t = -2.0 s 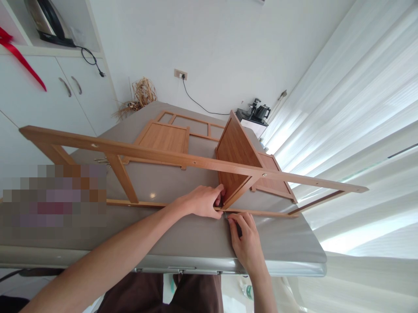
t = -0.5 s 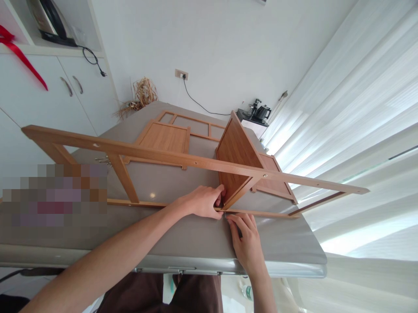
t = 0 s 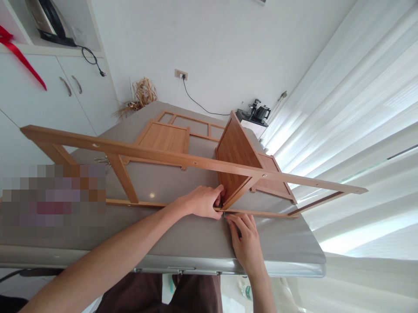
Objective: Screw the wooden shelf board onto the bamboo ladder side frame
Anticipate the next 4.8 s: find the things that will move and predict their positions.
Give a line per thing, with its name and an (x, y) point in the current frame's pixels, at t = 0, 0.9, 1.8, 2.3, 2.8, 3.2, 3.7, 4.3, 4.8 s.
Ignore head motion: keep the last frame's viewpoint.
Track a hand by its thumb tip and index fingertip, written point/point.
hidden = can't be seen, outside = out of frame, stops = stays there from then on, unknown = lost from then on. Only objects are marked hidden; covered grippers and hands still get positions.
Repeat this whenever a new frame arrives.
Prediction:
right hand: (233, 221)/(226, 220) (232, 221)/(228, 219) (232, 220)/(231, 217) (234, 219)/(230, 217) (234, 219)/(232, 218) stops

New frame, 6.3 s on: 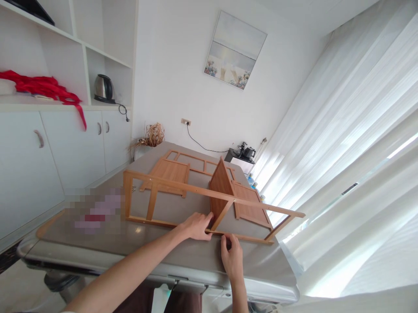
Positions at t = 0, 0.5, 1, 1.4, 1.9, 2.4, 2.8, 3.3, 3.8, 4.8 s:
small metal hex key: (224, 237) (215, 236) (214, 236) (214, 237) (214, 236) stops
right hand: (224, 235)/(222, 240) (218, 238)/(214, 241) (218, 240)/(214, 241) (217, 241)/(214, 241) (217, 240)/(214, 241) (217, 238)/(214, 241) (216, 237)/(214, 241) (217, 237)/(213, 242) (222, 244)/(212, 243) (219, 235)/(213, 240)

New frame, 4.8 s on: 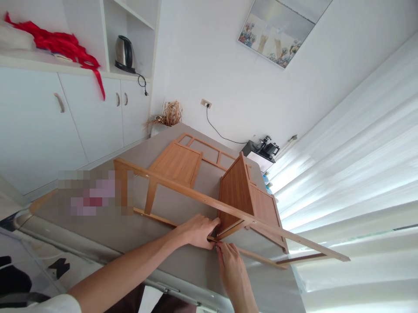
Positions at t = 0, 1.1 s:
small metal hex key: (216, 243) (229, 264)
right hand: (222, 248)/(215, 252) (235, 264)/(236, 276)

